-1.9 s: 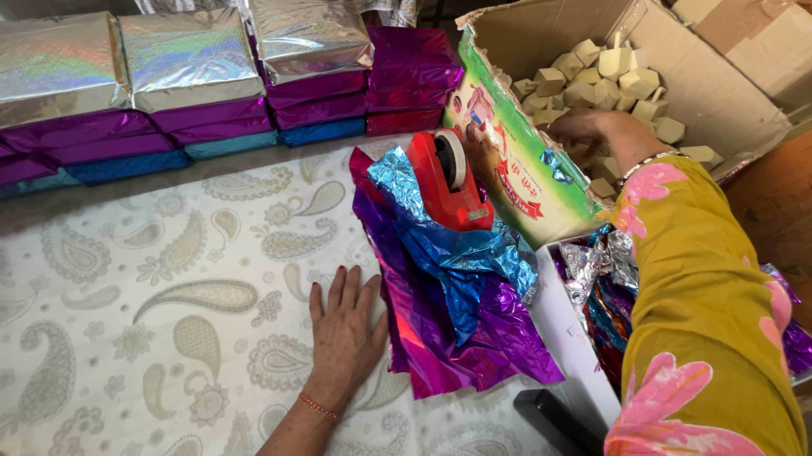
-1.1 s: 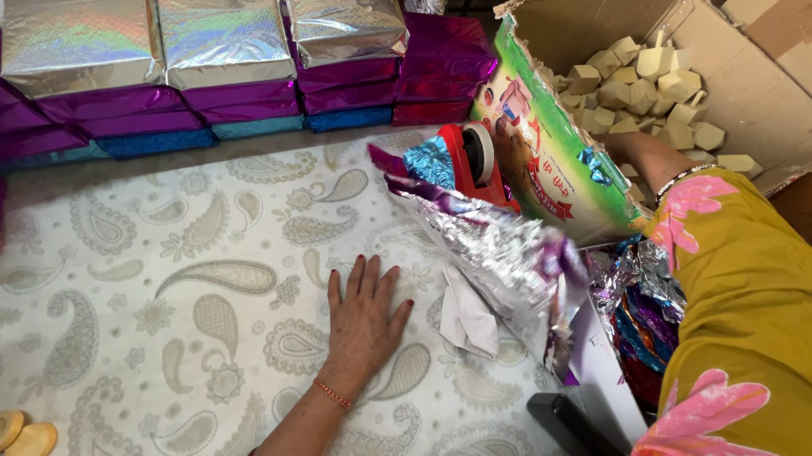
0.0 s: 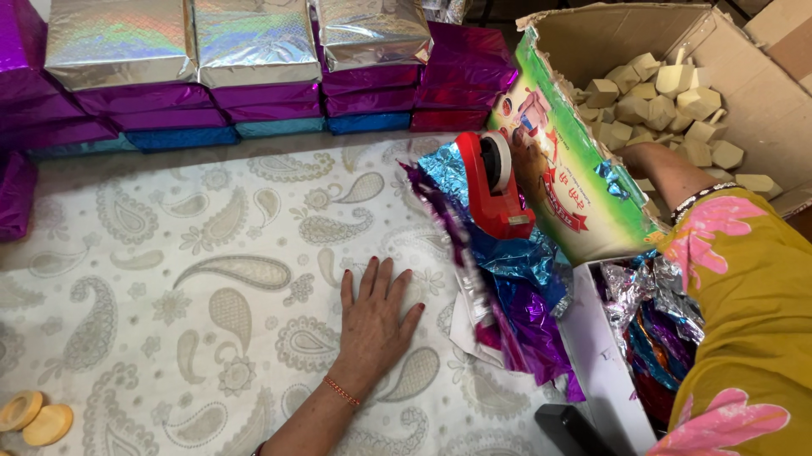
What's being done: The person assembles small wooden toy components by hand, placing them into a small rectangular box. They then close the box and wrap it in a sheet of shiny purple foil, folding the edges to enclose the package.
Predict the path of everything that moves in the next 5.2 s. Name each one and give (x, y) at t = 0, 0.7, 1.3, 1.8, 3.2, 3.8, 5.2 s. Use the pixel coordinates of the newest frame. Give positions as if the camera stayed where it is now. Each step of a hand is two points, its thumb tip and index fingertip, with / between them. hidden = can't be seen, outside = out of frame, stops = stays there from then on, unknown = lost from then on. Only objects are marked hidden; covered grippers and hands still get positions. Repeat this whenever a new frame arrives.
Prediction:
wooden spinning top: hidden hidden hidden hidden (631, 68) (391, 257) (348, 413)
wooden spinning top: hidden hidden hidden hidden (646, 118) (453, 275) hidden
wooden spinning top: hidden hidden hidden hidden (608, 112) (428, 297) hidden
left hand: (420, 306)/(405, 271) (419, 305)/(403, 270) (418, 304)/(405, 270) (418, 304)/(404, 270) (421, 305)/(406, 270) (323, 272)/(348, 241) (305, 341)/(339, 320)
right hand: (593, 170)/(596, 157) (597, 173)/(599, 158) (597, 176)/(597, 160) (598, 180)/(596, 163) (615, 93)/(631, 56) (410, 287)/(388, 239) (372, 419)/(361, 378)

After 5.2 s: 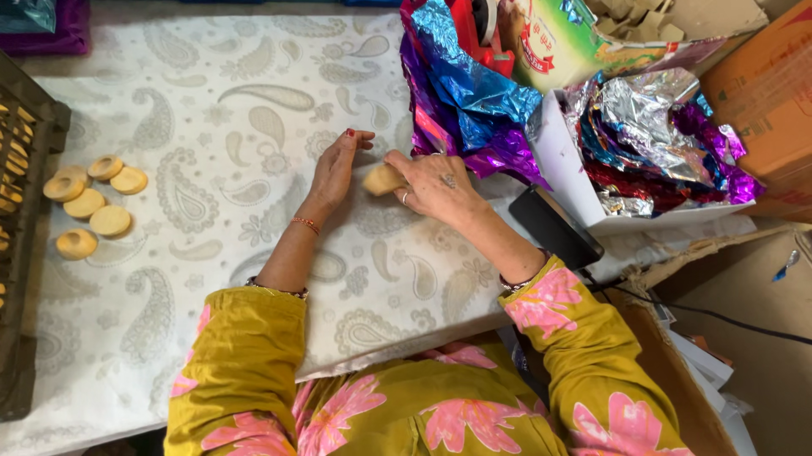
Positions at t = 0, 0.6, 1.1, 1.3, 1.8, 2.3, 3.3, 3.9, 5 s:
wooden spinning top: (383, 180) (472, 218) (472, 218) (472, 218) (456, 196) (389, 154) (403, 155) (410, 162) (401, 161)
wooden spinning top: hidden (369, 183) (323, 191) (303, 194) stops
small white cloth: hidden hidden (465, 140) (463, 148) (465, 156) (449, 148) (418, 125) (422, 135) hidden
left hand: (349, 134)/(370, 138) (359, 142)/(377, 150) (425, 196)/(424, 163) (458, 236)/(467, 197) (426, 199)/(431, 181) (379, 167)/(368, 159) (386, 174)/(382, 167) stops
right hand: (399, 195)/(392, 159) (478, 195)/(475, 189) (456, 169)/(456, 139) (459, 163)/(461, 138) (458, 157)/(469, 145) (439, 163)/(452, 155) (415, 109)/(409, 118) (431, 105)/(427, 121) (394, 125)/(394, 136)

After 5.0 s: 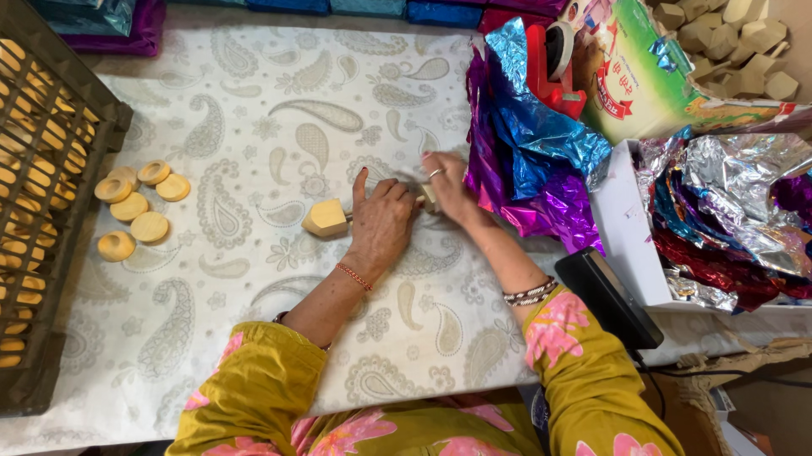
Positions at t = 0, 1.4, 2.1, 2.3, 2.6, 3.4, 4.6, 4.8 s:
wooden spinning top: (429, 196) (437, 196) (435, 194) (431, 196) (432, 192) (426, 188) (410, 159) (371, 144)
small white cloth: hidden (449, 159) (438, 164) (427, 175) (426, 170) (425, 159) (444, 162) (433, 163)
left hand: (418, 207)/(412, 200) (417, 203)/(412, 200) (420, 207)/(413, 202) (416, 208)/(411, 201) (416, 202)/(409, 199) (412, 198)/(408, 193) (392, 182)/(388, 179) (357, 165)/(349, 159)
right hand: (426, 157)/(426, 166) (467, 147)/(465, 150) (456, 149)/(452, 150) (442, 166)/(438, 165) (451, 151)/(453, 152) (444, 159)/(440, 163) (453, 151)/(449, 162) (452, 151)/(449, 157)

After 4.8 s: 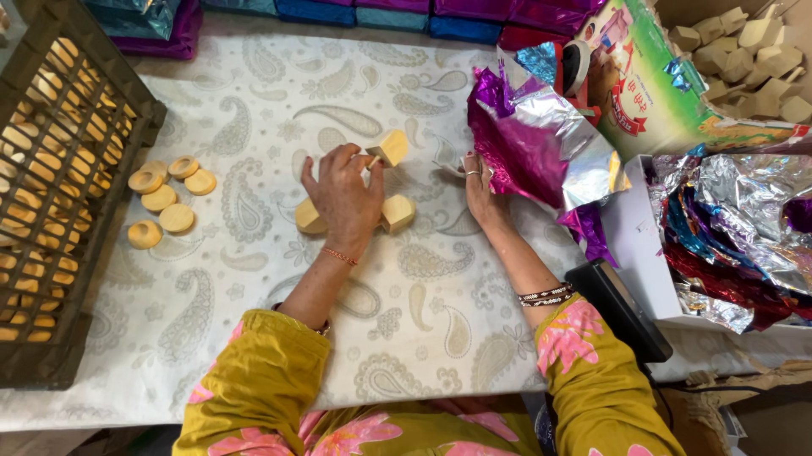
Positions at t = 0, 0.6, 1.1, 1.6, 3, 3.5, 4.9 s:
wooden spinning top: (392, 148) (388, 165) stops
wooden spinning top: (397, 212) (408, 207) (428, 204) hidden (439, 215) hidden (433, 187)
small white cloth: (450, 170) (463, 165) (429, 176) (409, 188) (427, 188) (408, 186) (431, 171)
left hand: (377, 168)/(370, 162) (419, 225)/(408, 190) (434, 222)/(430, 191) (418, 218)/(411, 217) (435, 215)/(425, 213) (416, 210)/(412, 211) (422, 202)/(413, 204)
right hand: (470, 159)/(467, 165) (477, 152)/(472, 162) (438, 173)/(435, 176) (440, 181)/(439, 178) (437, 174)/(440, 175) (421, 190)/(422, 186) (445, 165)/(443, 162)

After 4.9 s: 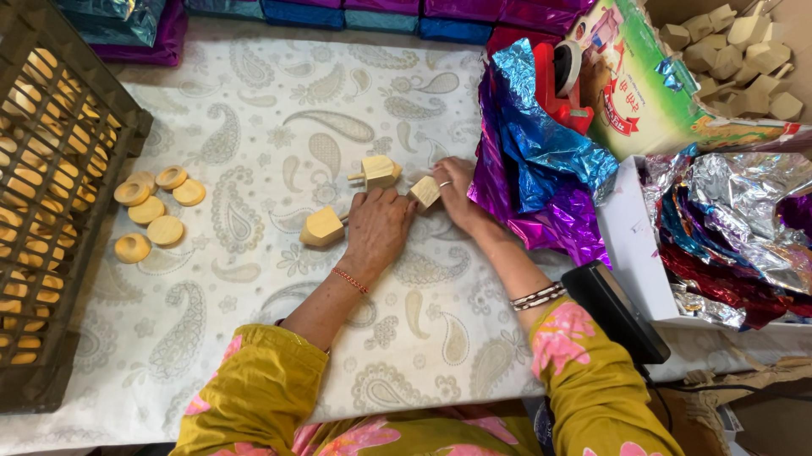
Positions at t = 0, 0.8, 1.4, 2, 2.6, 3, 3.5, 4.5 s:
wooden spinning top: (425, 191) (396, 182) (366, 171) stops
wooden spinning top: (322, 227) (322, 227) (306, 206) (424, 204) (416, 243) (432, 222) (415, 203) (424, 197)
small white cloth: (422, 175) (429, 174) (430, 174) (435, 176) (435, 179) (440, 174) (401, 187) (446, 169)
left hand: (414, 206)/(405, 209) (375, 200)/(373, 197) (332, 227)/(306, 193) (411, 225)/(415, 179) (402, 213)/(412, 203) (403, 225)/(401, 214) (409, 216)/(400, 219) (410, 212)/(401, 215)
right hand: (436, 169)/(434, 166) (447, 171)/(446, 171) (447, 172)/(446, 171) (448, 173)/(447, 171) (451, 169)/(451, 170) (459, 163)/(456, 164) (416, 184)/(414, 188) (463, 162)/(454, 169)

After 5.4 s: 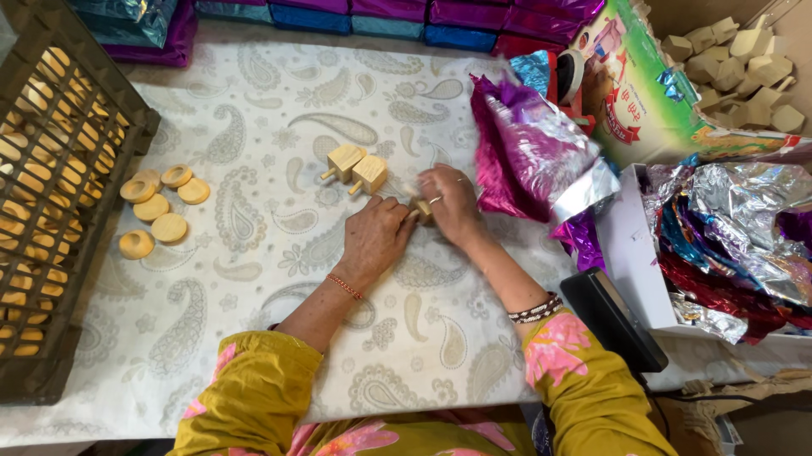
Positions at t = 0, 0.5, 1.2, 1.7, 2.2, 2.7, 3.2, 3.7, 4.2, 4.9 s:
small white cloth: (406, 187) (397, 203) (399, 197) (395, 201) (434, 172) (438, 167) (413, 185) (396, 195) stops
right hand: (426, 181)/(422, 183) (412, 196)/(410, 188) (415, 196)/(410, 193) (415, 197)/(413, 190) (449, 176)/(448, 169) (453, 169)/(452, 167) (429, 185)/(423, 180) (410, 197)/(407, 189) (415, 201)/(413, 185) (410, 200)/(406, 188)

